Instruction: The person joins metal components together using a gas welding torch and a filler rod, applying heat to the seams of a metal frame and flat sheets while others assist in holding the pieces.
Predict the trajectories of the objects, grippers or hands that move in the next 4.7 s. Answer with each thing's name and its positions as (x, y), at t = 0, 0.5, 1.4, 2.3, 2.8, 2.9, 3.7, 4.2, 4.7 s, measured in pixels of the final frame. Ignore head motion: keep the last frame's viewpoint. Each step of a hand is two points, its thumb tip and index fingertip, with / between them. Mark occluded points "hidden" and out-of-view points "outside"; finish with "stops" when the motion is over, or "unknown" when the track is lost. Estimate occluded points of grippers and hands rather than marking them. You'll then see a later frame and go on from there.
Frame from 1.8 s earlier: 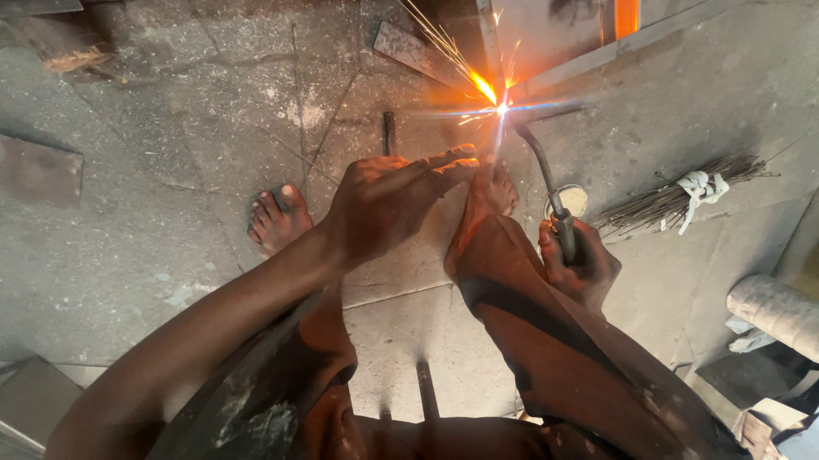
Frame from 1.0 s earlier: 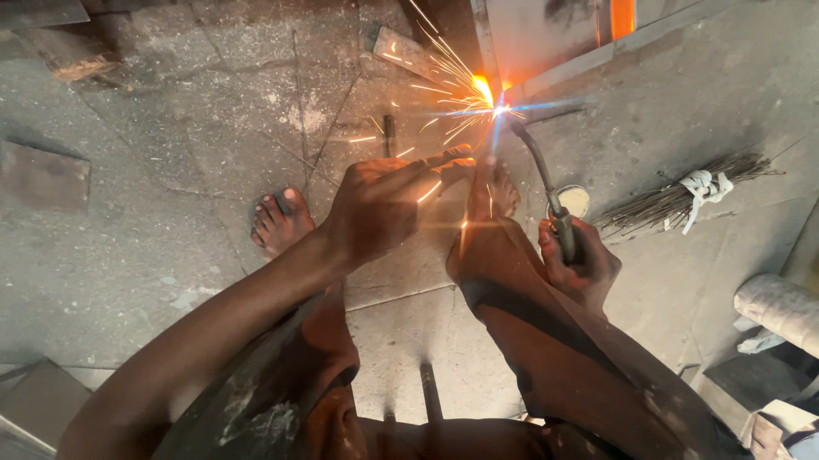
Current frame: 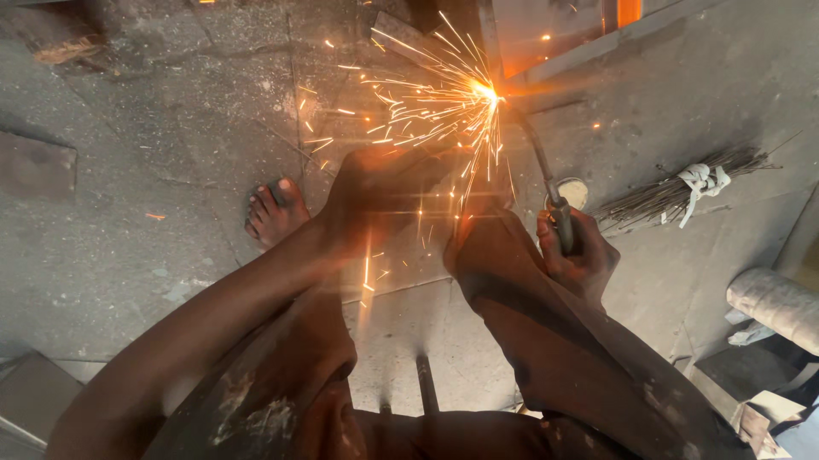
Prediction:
gas welding torch: (558, 207) (558, 206) (556, 206) (577, 217) (811, 238) (804, 232) (792, 201) (785, 183) outside
metal frame with sheet panels: (582, 23) (582, 23) (582, 23) outside outside outside outside outside outside
left hand: (428, 188)/(460, 151) (430, 180)/(453, 155) (415, 164)/(436, 137) outside outside (266, 36)/(237, 35) (297, 170)/(258, 178) (276, 177)/(241, 184) (401, 160)/(384, 164)
right hand: (544, 221)/(555, 211) (544, 222)/(556, 210) (541, 221)/(554, 211) (565, 233)/(578, 222) (760, 244)/(748, 248) (754, 252)/(741, 270) (595, 144)/(585, 156) (747, 188)/(742, 211) (768, 176)/(760, 192)

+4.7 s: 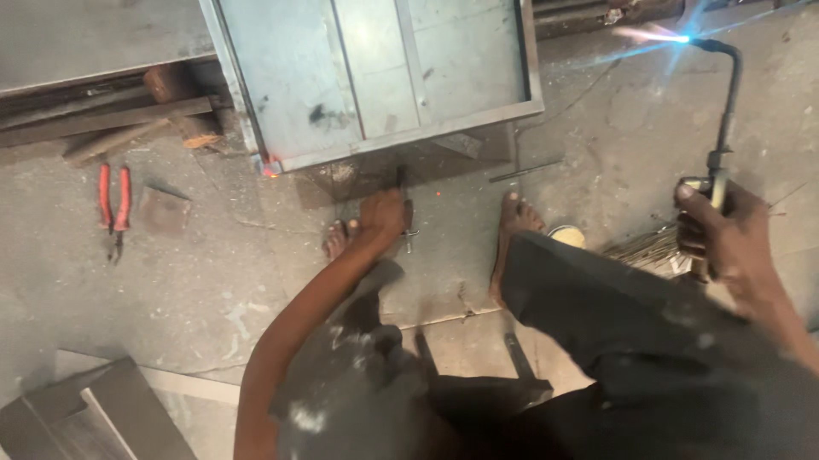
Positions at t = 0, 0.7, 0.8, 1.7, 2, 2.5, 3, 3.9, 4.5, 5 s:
gas welding torch: (718, 166) (656, 150) (665, 146) (620, 154) (573, 180) (567, 178) (573, 182) (568, 181) stops
thin filler rod: hidden hidden hidden (469, 39) (451, 72) (443, 75) stops
left hand: (408, 203)/(397, 207) (449, 190)/(440, 185) (470, 176)/(461, 165) (441, 25)/(439, 24) (430, 59)/(427, 52) (425, 70)/(422, 64) stops
right hand: (678, 189)/(681, 205) (643, 169)/(641, 177) (648, 166)/(646, 174) (611, 187)/(611, 179) (572, 201)/(578, 189) (566, 199)/(572, 195) (564, 210)/(578, 204) (564, 201)/(568, 197) (563, 198)/(564, 193) (561, 200)/(560, 194)

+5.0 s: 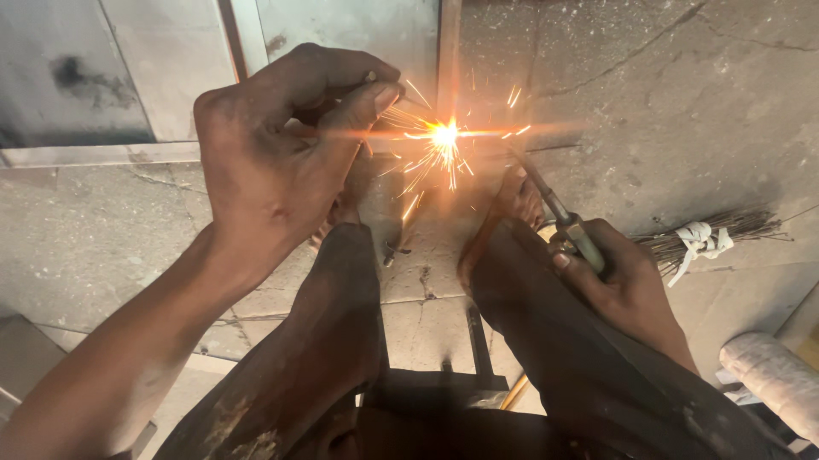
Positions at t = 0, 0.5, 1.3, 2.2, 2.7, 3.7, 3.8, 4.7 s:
left hand: (373, 91)/(377, 78) (380, 88)/(378, 71) (378, 88)/(376, 70) (372, 111)/(376, 87) (375, 90)/(371, 72) (371, 89)/(366, 78) (368, 90)/(365, 78) (367, 99)/(370, 93)

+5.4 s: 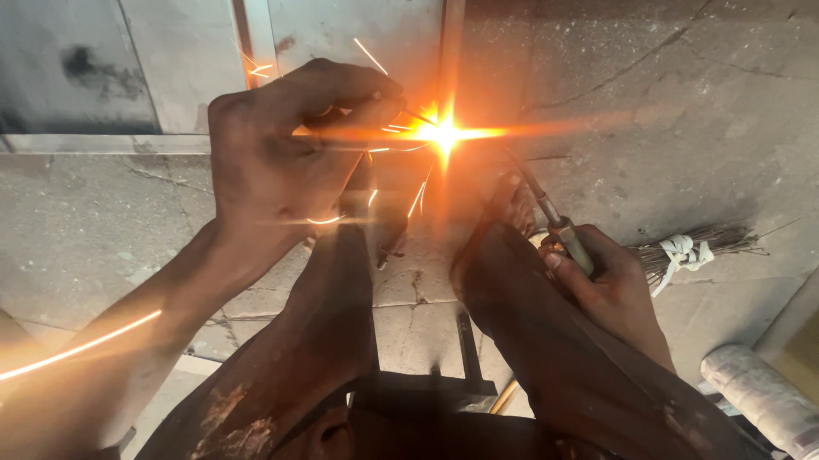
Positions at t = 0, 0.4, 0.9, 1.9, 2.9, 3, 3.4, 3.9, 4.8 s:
left hand: (384, 99)/(385, 94) (378, 105)/(382, 95) (383, 106)/(384, 90) (386, 116)/(389, 94) (383, 111)/(386, 91) (380, 114)/(386, 94) (379, 117)/(386, 98) (385, 111)/(386, 97) (383, 121)/(389, 102)

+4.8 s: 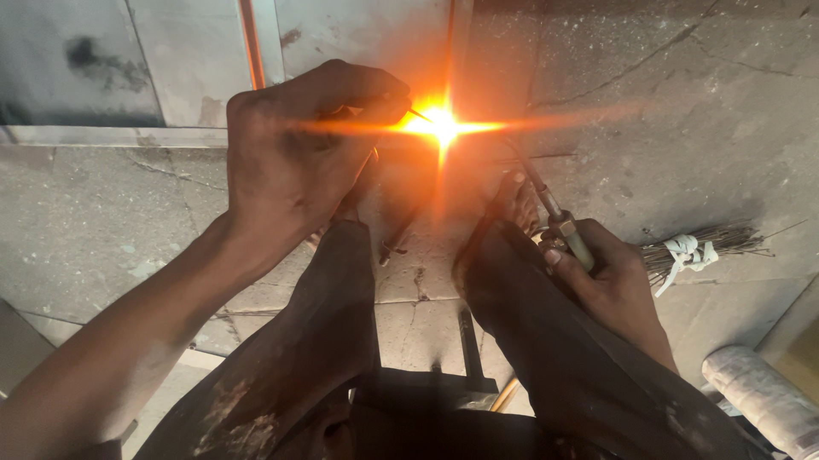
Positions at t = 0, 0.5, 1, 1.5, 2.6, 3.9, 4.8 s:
gas welding torch: (563, 226) (570, 227) (562, 225) (570, 226) (572, 229) (621, 231) (563, 244)
thin filler rod: (417, 114) (412, 126) (407, 137) hidden (445, 196) (452, 230) (461, 199)
left hand: (389, 114)/(396, 95) (388, 157)/(380, 148) (386, 139)/(366, 142) (378, 153)/(364, 149) (420, 234)/(432, 227) (429, 269)/(440, 263) (436, 237)/(446, 233)
right hand: (552, 255)/(551, 235) (559, 255)/(557, 232) (552, 254)/(553, 235) (560, 256)/(561, 235) (561, 255)/(562, 236) (599, 274)/(602, 239) (546, 285)/(550, 247)

